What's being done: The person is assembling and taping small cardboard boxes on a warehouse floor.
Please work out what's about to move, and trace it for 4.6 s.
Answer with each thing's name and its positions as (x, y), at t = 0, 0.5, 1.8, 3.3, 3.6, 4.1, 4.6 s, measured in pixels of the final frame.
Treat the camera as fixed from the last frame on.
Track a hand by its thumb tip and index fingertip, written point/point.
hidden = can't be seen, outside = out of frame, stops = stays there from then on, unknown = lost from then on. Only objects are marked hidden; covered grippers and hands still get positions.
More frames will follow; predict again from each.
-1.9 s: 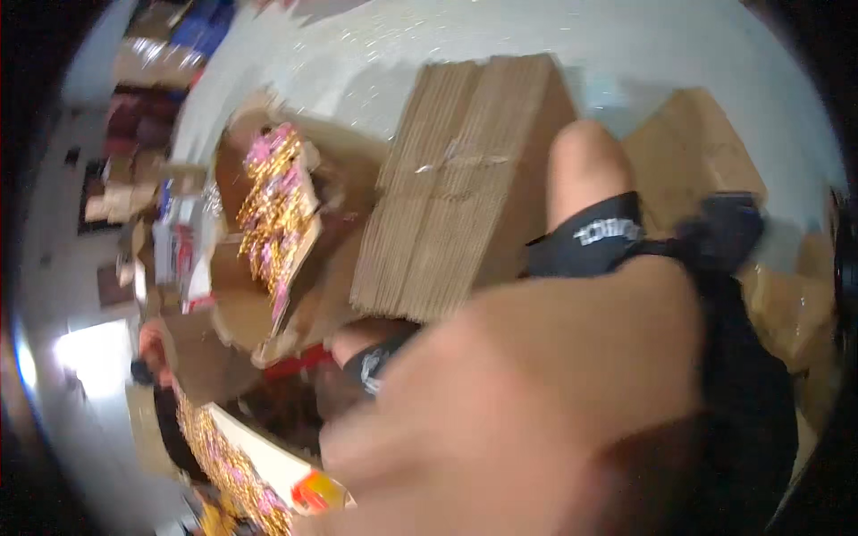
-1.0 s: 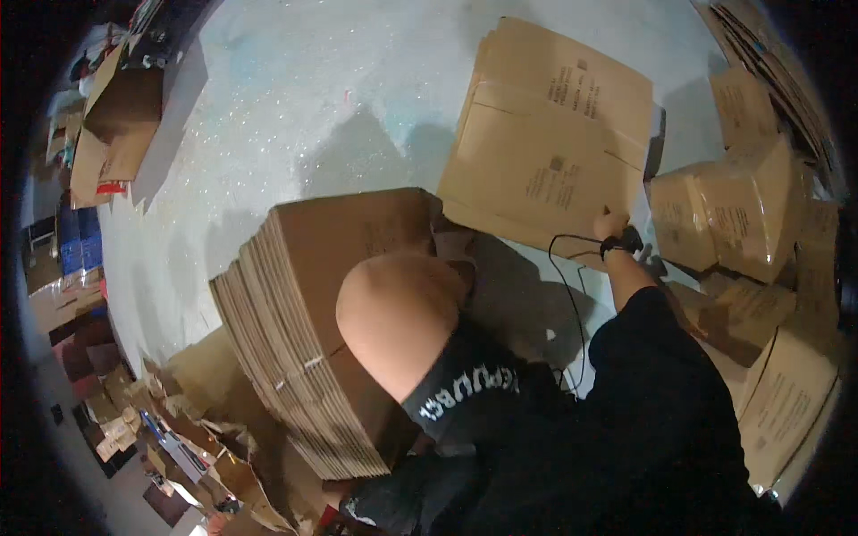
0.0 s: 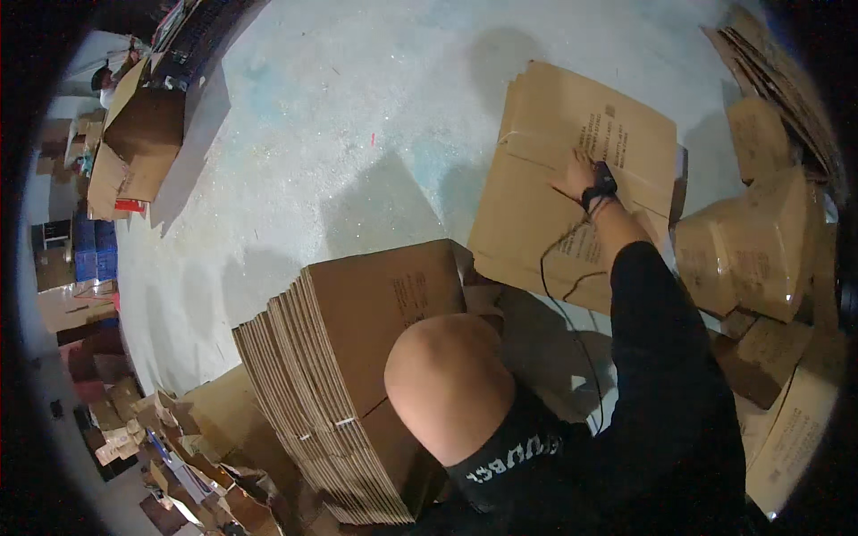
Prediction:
thin bundle of flattened cartons: (574, 185) (582, 189) (774, 411) (664, 505) outside outside (655, 527)
left hand: outside (350, 531)/(341, 527) (301, 453)/(303, 444) (314, 457)/(317, 445) (310, 460)/(313, 448) (307, 472)/(309, 459) (306, 474)/(309, 462)
right hand: (552, 180)/(568, 153) (538, 165)/(552, 165) unknown

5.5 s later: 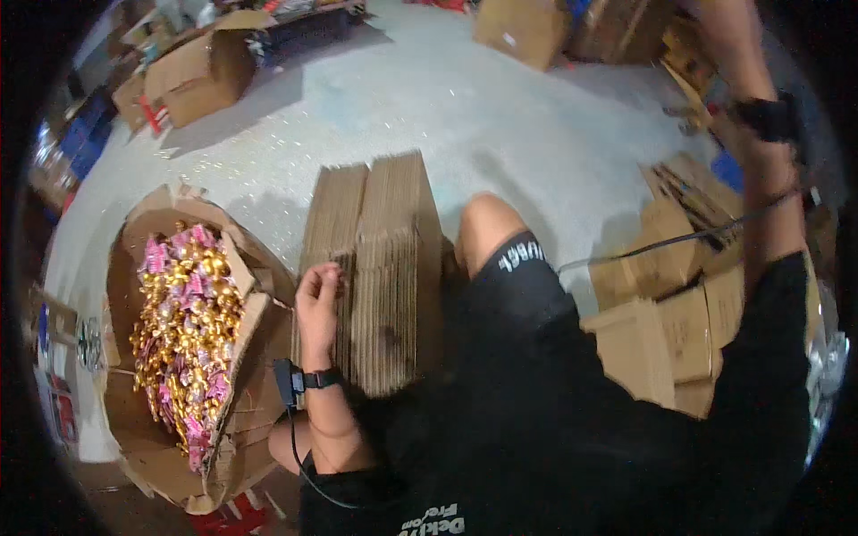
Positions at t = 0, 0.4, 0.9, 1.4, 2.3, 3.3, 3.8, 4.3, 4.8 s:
orange utility knife: hidden hidden outside outside outside outside (437, 423) (455, 278) (432, 251)
small brown cardboard box: (429, 288) (429, 288) (429, 288) (429, 288) (429, 288) (429, 288) (429, 288) (429, 288) (435, 261)
left hand: (333, 273)/(339, 269) (466, 253)/(398, 223) (451, 257)/(401, 256) unknown
right hand: outside (332, 219)/(335, 216) (370, 283)/(377, 285) (372, 289)/(373, 299) (393, 280)/(392, 294) (386, 295)/(389, 305) (426, 341)/(404, 364) (446, 266)/(436, 281) (412, 242)/(424, 248)

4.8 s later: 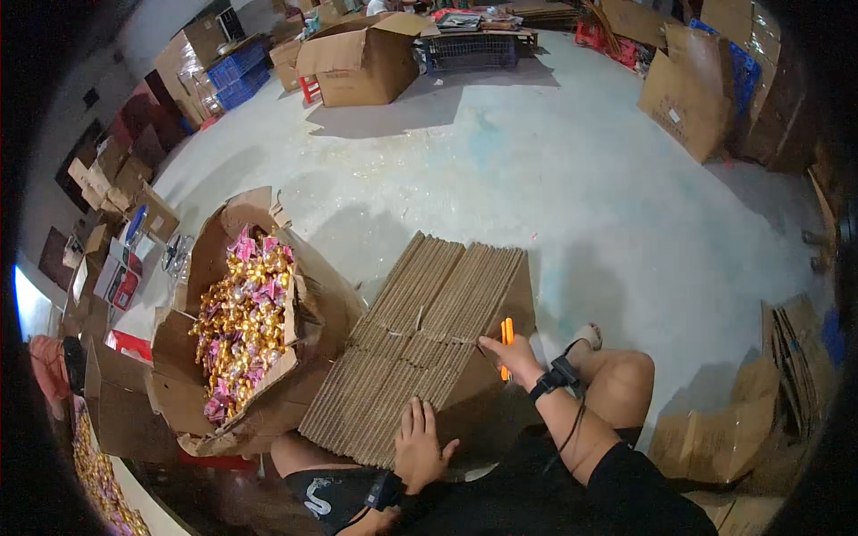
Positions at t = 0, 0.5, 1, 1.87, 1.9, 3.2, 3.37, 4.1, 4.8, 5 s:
orange utility knife: (507, 348) (557, 322) (529, 373) (134, 515) (135, 518) outside outside outside outside hidden
orange tape dispenser with yellow tape: outside outside outside outside outside outside outside (505, 450) (572, 419) (550, 424)
left hand: (458, 441)/(426, 403) (454, 426)/(428, 388) (444, 424)/(424, 392) (148, 530)/(152, 531) (144, 533)/outside outside outside (466, 455)/(438, 421) (428, 408)/(398, 375) (405, 396)/(381, 371)
right hand: (486, 336)/(496, 347) (540, 330)/(559, 321) (523, 356)/(523, 362) (444, 462)/(456, 454) (438, 462)/(451, 453) (434, 410)/(452, 409) (446, 410)/(463, 410) (532, 446)/(518, 413) (586, 420)/(575, 400) (576, 424)/(565, 403)

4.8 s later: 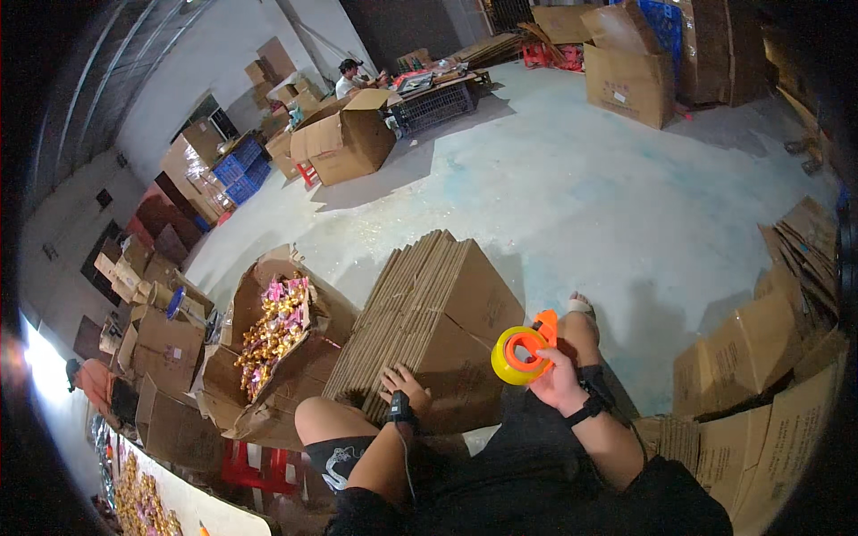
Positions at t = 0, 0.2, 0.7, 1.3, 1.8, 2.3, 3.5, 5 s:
orange tape dispenser with yellow tape: (524, 351) (504, 358) (516, 352) (542, 343) (565, 324) (580, 303) (595, 405) (615, 368)
small brown cardboard box: (469, 335) (469, 335) (469, 335) (482, 323) (546, 332) (556, 282) (547, 358) (549, 335)
left hand: (425, 391)/(394, 365) (407, 388)/(381, 366) (436, 396)/(407, 366) (455, 402)/(454, 392) (483, 374)/(486, 363) (484, 317)/(488, 309) (478, 357)/(492, 345) (489, 351)/(490, 318)
right hand: (539, 351)/(526, 337) (530, 355)/(517, 342) (532, 351)/(521, 336) (561, 340)/(546, 334) (572, 343)/(574, 300) (588, 325)/(588, 286) (612, 408)/(604, 378) (635, 374)/(617, 348)

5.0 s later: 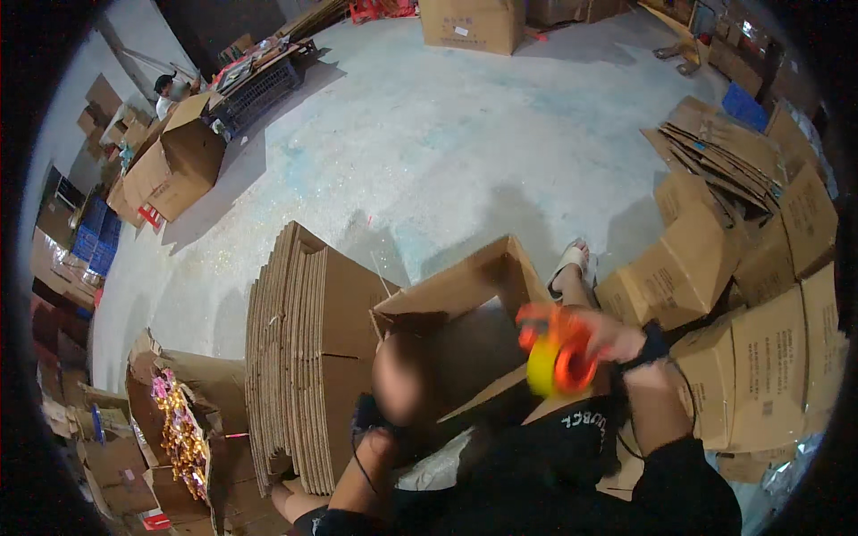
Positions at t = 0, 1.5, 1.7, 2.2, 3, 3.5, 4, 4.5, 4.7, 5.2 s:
orange tape dispenser with yellow tape: (556, 351) (503, 329) (535, 270) (498, 261) (518, 321) (528, 330) (474, 368) (483, 361) (480, 363) (455, 357)
small brown cardboard box: (463, 335) (466, 332) (477, 327) (480, 341) (473, 345) (472, 358) stops
left hand: (401, 368)/(385, 332) (444, 386)/(448, 361) (443, 371)/(417, 353) (437, 357)/(409, 358) (405, 317)/(400, 317) (414, 316)/(413, 319) (425, 334)/(413, 323) (433, 337)/(424, 338) (453, 346)/(461, 357) (411, 330)/(415, 335)
right hand: (584, 353)/(550, 327) (519, 326)/(506, 319) (546, 283)/(541, 263) (504, 257)/(497, 260) (521, 330)/(519, 329) (522, 350)/(534, 323) (486, 391)/(490, 341) (479, 387)/(477, 351) (481, 386)/(477, 351) (467, 379)/(452, 348)

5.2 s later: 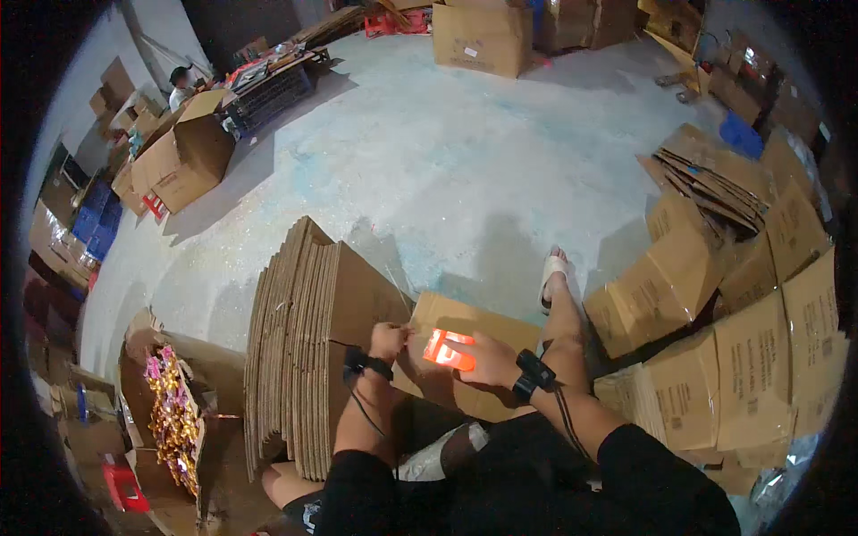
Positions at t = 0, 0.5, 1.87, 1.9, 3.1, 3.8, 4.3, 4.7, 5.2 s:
orange tape dispenser with yellow tape: (450, 351) (439, 349) (537, 361) (537, 361) hidden hidden (467, 377) (495, 383) (588, 357)
small brown cardboard box: (469, 355) (476, 356) (448, 350) (449, 350) (453, 353) (473, 339) (480, 296) (487, 293) (487, 293)
left hand: (409, 328)/(412, 332) (410, 327)/(404, 335) (391, 317)/(378, 331) (393, 316)/(380, 331) (454, 385)/(417, 365) (426, 344)/(389, 308) (453, 357)/(437, 328) (469, 362)/(482, 375) (427, 329)/(435, 332)
right hand: (461, 373)/(449, 342) (446, 368)/(443, 350) (556, 380)/(537, 356) (556, 378)/(539, 356) (520, 378)/(528, 372) (508, 398)/(514, 390) (484, 387)/(468, 364) (514, 409)/(494, 369) (604, 382)/(584, 357)

